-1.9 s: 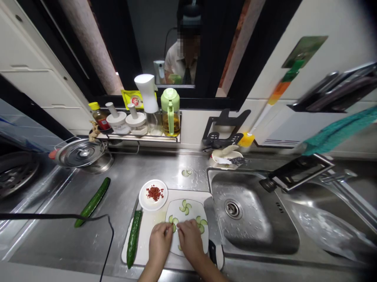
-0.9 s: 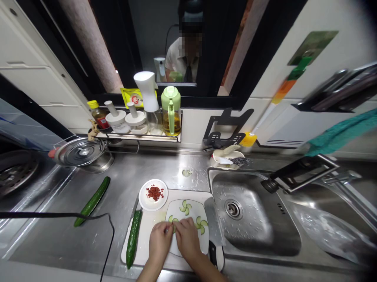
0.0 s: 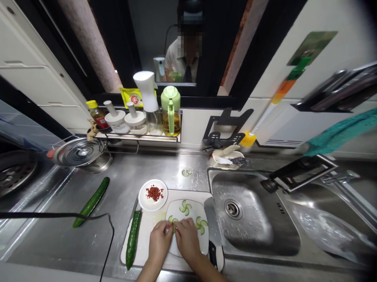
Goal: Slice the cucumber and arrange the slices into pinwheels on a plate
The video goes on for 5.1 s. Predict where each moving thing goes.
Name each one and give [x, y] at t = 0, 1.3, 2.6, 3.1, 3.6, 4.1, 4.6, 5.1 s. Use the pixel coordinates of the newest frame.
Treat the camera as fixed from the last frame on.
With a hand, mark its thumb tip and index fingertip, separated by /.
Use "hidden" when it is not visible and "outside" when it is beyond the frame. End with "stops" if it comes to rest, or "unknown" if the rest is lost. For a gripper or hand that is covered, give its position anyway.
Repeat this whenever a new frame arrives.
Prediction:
right hand: [179, 229]/[173, 227] [178, 228]/[173, 228] [176, 228]/[172, 226] [178, 228]/[172, 226] [177, 222]/[174, 223] stops

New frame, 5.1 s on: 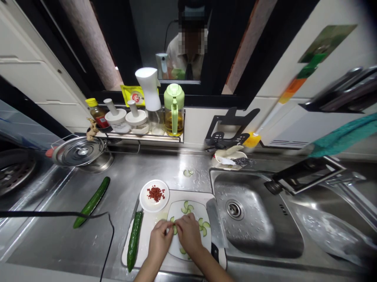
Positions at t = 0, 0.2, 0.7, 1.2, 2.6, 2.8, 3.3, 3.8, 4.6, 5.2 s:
left hand: [170, 226]/[175, 224] [170, 226]/[174, 224] [163, 221]/[165, 218] [146, 200]/[148, 198] [185, 211]/[188, 212] [186, 211]/[189, 211] [186, 210]/[189, 210] [184, 210]/[188, 210] [150, 204]/[150, 203] [149, 200]/[149, 201]
right hand: [178, 225]/[176, 227] [179, 224]/[176, 227] [184, 227]/[181, 230] [190, 239]/[186, 241] [196, 222]/[191, 219] [195, 219]/[189, 214] [194, 217]/[188, 211] [195, 217]/[189, 210] [196, 226]/[191, 221] [199, 231]/[193, 226]

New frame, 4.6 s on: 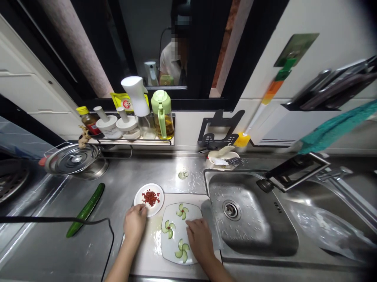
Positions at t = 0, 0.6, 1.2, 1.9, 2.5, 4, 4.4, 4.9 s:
small red chili piece: hidden [145, 203] [169, 218] [198, 230] [197, 229] hidden hidden [197, 229]
small red chili piece: hidden hidden hidden hidden hidden hidden [146, 202] [152, 219]
left hand: [144, 208]/[145, 207] [143, 204]/[144, 206] [167, 220]/[169, 221] [195, 231]/[198, 235] [195, 230]/[197, 235] [144, 205]/[145, 202] [145, 203]/[146, 202] [151, 218]/[153, 218]
right hand: [190, 228]/[185, 223] [193, 233]/[188, 228] [208, 236]/[202, 231] [205, 236]/[199, 231] [202, 234]/[197, 229] [196, 236]/[190, 232] [197, 236]/[192, 233] [196, 239]/[191, 237]

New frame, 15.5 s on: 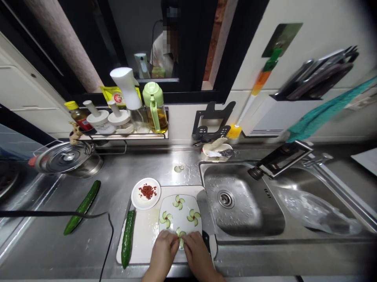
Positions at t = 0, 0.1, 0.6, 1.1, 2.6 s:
left hand: [176, 237]/[178, 241] [176, 237]/[178, 241] [177, 238]/[180, 240] [176, 238]/[180, 238] [165, 234]/[162, 226]
right hand: [188, 245]/[180, 239] [188, 245]/[180, 239] [187, 246]/[179, 240] [186, 245]/[178, 239] [203, 227]/[199, 222]

